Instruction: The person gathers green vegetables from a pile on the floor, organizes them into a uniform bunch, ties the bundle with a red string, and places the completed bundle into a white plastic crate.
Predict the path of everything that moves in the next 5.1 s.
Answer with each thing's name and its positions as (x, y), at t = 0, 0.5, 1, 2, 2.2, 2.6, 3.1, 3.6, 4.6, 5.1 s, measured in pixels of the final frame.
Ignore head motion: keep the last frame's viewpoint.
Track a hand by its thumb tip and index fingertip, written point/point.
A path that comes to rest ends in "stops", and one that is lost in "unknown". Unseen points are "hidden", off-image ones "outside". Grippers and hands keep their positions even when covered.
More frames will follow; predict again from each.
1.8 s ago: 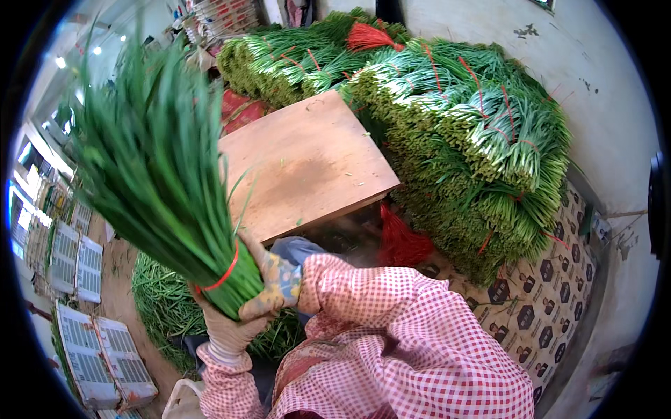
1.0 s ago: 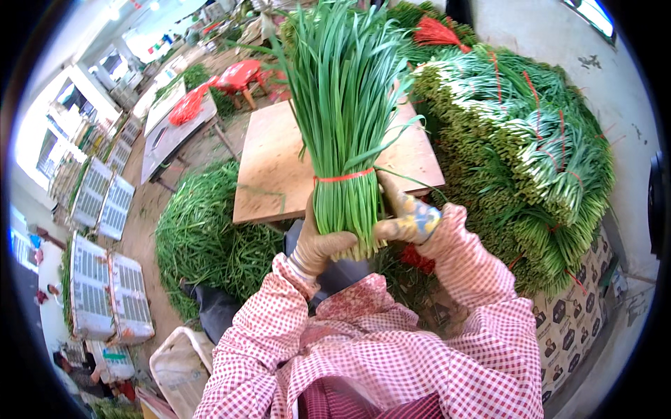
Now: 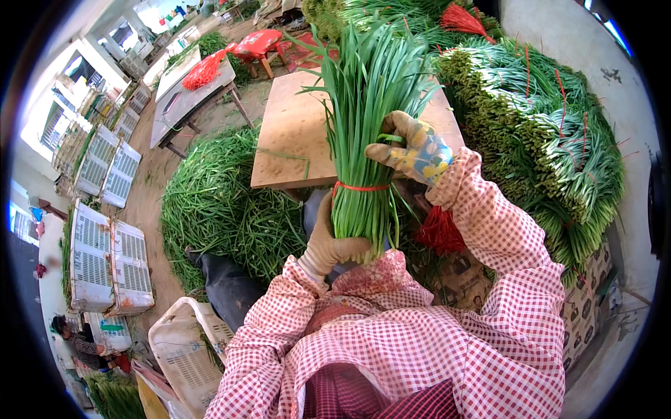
bunch of green chives tied with red string: (364, 147) (329, 146) (266, 159) (171, 215) (170, 220) (178, 214) (190, 203) (168, 178) (226, 204) (239, 233)
left hand: (367, 243)/(343, 189) (323, 239)/(339, 198) (261, 248)/(281, 214) (168, 262)/(187, 229) (176, 265)/(190, 234) (209, 255)/(208, 228) (206, 249)/(219, 225) (181, 213)/(194, 191) (269, 241)/(235, 234) (235, 240)/(242, 222)
right hand: (372, 150)/(378, 137) (430, 71)/(426, 78) (312, 211)/(311, 190) (254, 251)/(255, 222) (262, 273)/(270, 271) (241, 246)/(261, 229) (281, 274)/(293, 270) (320, 232)/(321, 217) (252, 237)/(254, 222) (280, 293)/(285, 240)

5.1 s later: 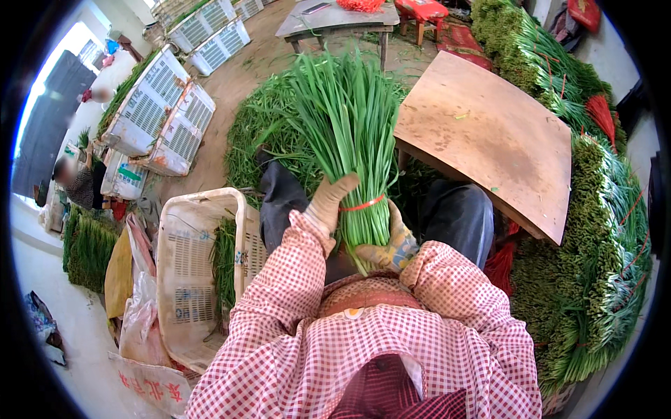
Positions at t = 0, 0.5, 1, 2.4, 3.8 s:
bunch of green chives tied with red string: (354, 168) (366, 190) (374, 191) (320, 164) (321, 159)
left hand: (356, 174)/(361, 159) (363, 200)/(361, 179) (370, 202)/(368, 184) (297, 150)/(320, 153) (314, 160)/(352, 162)
right hand: (362, 250)/(385, 200) (387, 163)/(389, 143) (393, 167)/(396, 159) (454, 138)/(464, 119) (379, 232)/(385, 207)

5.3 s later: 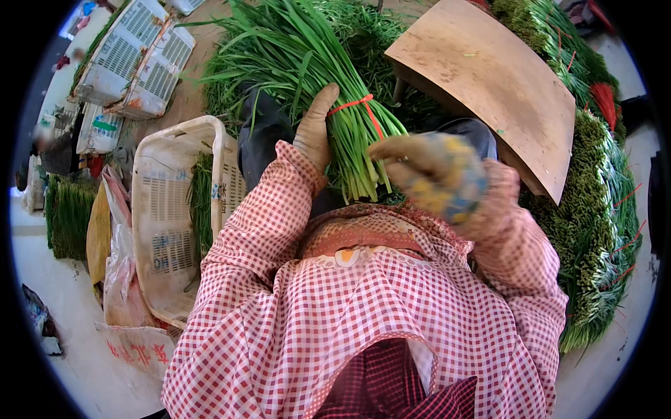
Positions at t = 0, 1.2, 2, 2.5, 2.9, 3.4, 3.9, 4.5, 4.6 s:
bunch of green chives tied with red string: (330, 89) (339, 129) (283, 74) (313, 64) (303, 55) (328, 44) (380, 103) (321, 83) (317, 82)
left hand: (333, 85)/(352, 89) (343, 137)/(358, 134) (286, 64)/(317, 64) (308, 40)/(337, 43) (290, 36)/(309, 40) (359, 39)/(368, 39) (340, 113)/(377, 125) (328, 93)/(341, 87) (321, 96)/(337, 88)
right hand: (395, 166)/(385, 153) (374, 236)/(381, 230) (448, 135)/(459, 155) (396, 117)/(400, 105) (413, 214)/(415, 202) (396, 115)/(409, 47) (403, 155)/(387, 128) (367, 165)/(378, 159) (368, 162)/(377, 160)

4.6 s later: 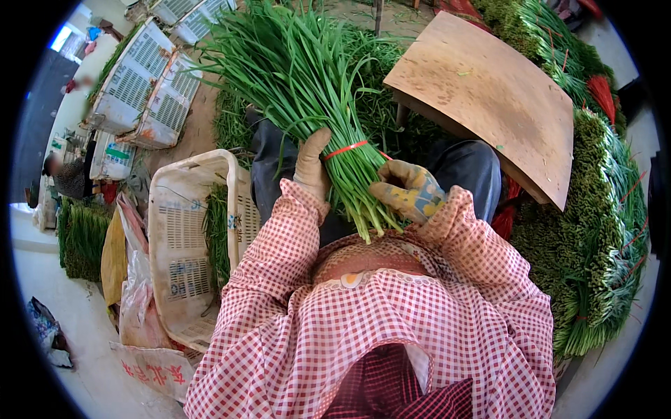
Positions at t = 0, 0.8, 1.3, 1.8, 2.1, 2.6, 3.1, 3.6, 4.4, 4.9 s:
bunch of green chives tied with red string: (320, 117) (286, 99) (290, 99) (291, 96) (292, 109) (338, 120) (361, 125) (356, 117) (366, 129) (375, 128)
left hand: (323, 131)/(339, 121) (280, 107)/(294, 95) (288, 107)/(301, 96) (289, 106)/(306, 93) (286, 116)/(304, 102) (326, 138)/(364, 124) (352, 151)/(386, 140) (358, 158)/(380, 146) (372, 160)/(383, 136) (391, 160)/(388, 130)
right hand: (372, 190)/(380, 188) (424, 219)/(426, 204) (415, 220)/(420, 209) (362, 170)/(373, 151) (399, 217)/(404, 215) (368, 152)/(366, 127) (386, 156)/(384, 134) (389, 165)/(392, 155) (484, 104)/(477, 104) (383, 88)/(384, 79)

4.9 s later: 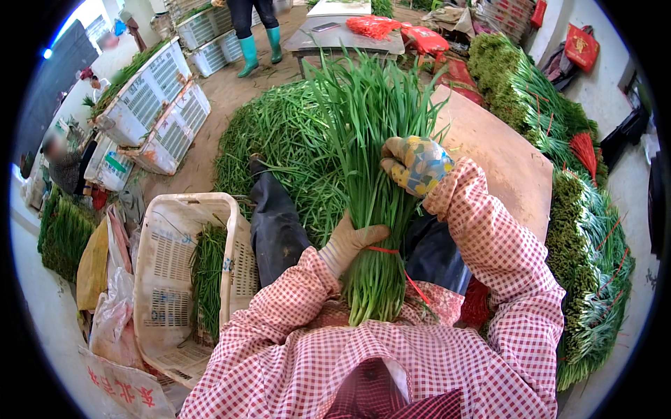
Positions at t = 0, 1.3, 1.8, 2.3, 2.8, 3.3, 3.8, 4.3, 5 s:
bunch of green chives tied with red string: (375, 199) (406, 202) (324, 183) (369, 133) (418, 164) (374, 118) (491, 184) (630, 198) hidden
left hand: (388, 228)/(386, 201) (409, 238)/(392, 200) (328, 188)/(343, 185) (366, 128)/(375, 124) (374, 160)/(411, 157) (357, 114)/(383, 120) (488, 212)/(490, 200) (554, 191)/(540, 163) (482, 239)/(511, 222)
right hand: (387, 165)/(388, 156) (398, 136)/(397, 129) (474, 79)/(471, 72) (387, 203)/(404, 152) (443, 231)/(449, 184) (476, 258)/(478, 236) (465, 310)/(503, 243) (611, 215)/(618, 222) (426, 351)/(426, 351)

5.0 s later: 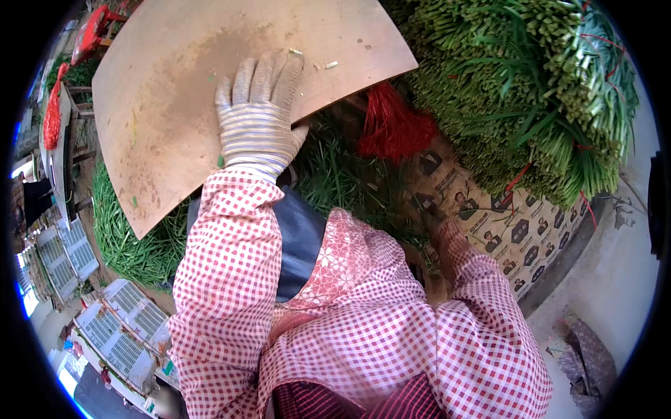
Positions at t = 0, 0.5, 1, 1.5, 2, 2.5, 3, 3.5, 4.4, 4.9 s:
single red tying string: hidden hidden hidden hidden hidden (312, 203) (263, 125) (164, 259) (275, 119) (273, 123)
left hand: (298, 121)/(297, 57) (295, 123)/(300, 53) (338, 115)/(328, 66) (316, 109)/(290, 54) (242, 348)/(231, 359) (270, 344)/(271, 345) (272, 345)/(272, 346) (269, 345)/(270, 346) (278, 345)/(282, 344) (275, 348)/(280, 349)
right hand: (418, 208)/(419, 201) (414, 157)/(422, 146) (336, 188)/(326, 169) (309, 174)/(298, 160) (299, 178)/(290, 165) (278, 177)/(274, 167) (250, 69)/(250, 60) (143, 248)/(143, 244) (257, 70)/(251, 68) unknown

